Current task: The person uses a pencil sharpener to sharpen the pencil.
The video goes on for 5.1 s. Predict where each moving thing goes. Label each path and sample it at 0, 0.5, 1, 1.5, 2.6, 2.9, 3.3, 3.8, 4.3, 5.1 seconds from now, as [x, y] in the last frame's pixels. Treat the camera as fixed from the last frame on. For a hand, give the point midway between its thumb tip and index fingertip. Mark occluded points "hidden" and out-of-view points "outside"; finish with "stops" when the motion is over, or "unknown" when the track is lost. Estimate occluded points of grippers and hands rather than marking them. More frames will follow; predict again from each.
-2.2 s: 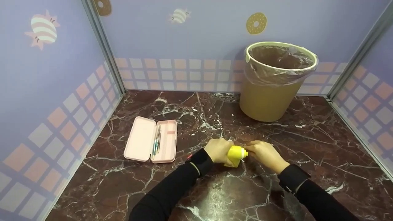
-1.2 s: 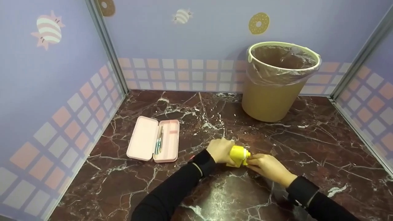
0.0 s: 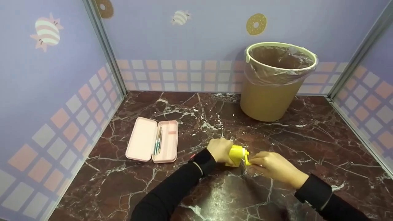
right hand: [247, 164] [249, 157] [249, 152] [250, 147] [244, 143] [244, 143] [244, 146] [244, 147] [245, 155] [245, 165]

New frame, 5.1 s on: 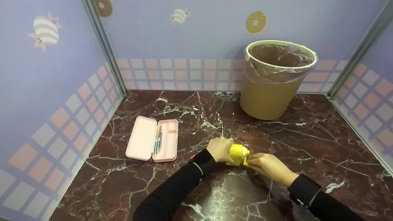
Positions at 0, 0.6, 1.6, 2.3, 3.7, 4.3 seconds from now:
right hand: [245, 163] [247, 164] [249, 157] [250, 142] [245, 148] [247, 155]

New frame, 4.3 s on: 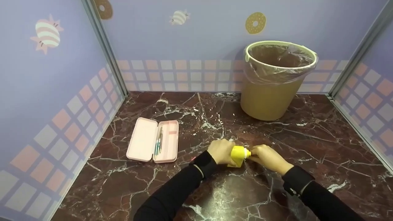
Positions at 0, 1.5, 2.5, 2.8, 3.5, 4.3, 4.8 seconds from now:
right hand: [247, 156] [247, 167] [248, 166] [247, 166] [251, 152] [249, 141] [250, 140]

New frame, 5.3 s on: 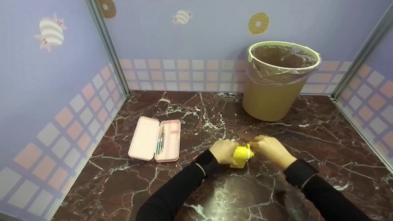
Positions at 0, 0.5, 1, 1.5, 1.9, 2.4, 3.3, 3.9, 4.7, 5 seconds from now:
right hand: [250, 145] [249, 155] [247, 161] [249, 167] [250, 168] [253, 163] [254, 156] [255, 152] [251, 142] [251, 142]

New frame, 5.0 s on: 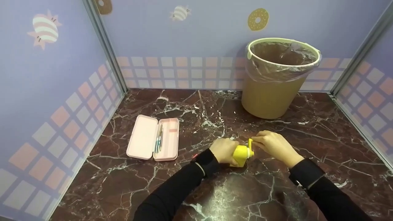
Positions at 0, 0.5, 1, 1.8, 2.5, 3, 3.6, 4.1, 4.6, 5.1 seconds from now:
right hand: [250, 140] [248, 145] [249, 147] [246, 161] [249, 166] [250, 167] [253, 163] [255, 157] [254, 149] [254, 143]

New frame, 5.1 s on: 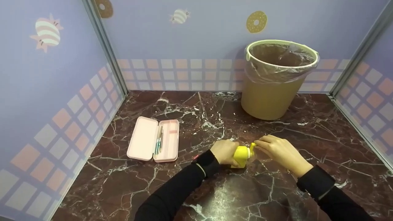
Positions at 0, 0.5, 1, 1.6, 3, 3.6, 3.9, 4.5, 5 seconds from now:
right hand: [253, 144] [254, 141] [255, 139] [249, 145] [249, 165] [252, 168] [253, 165] [253, 159] [255, 154]

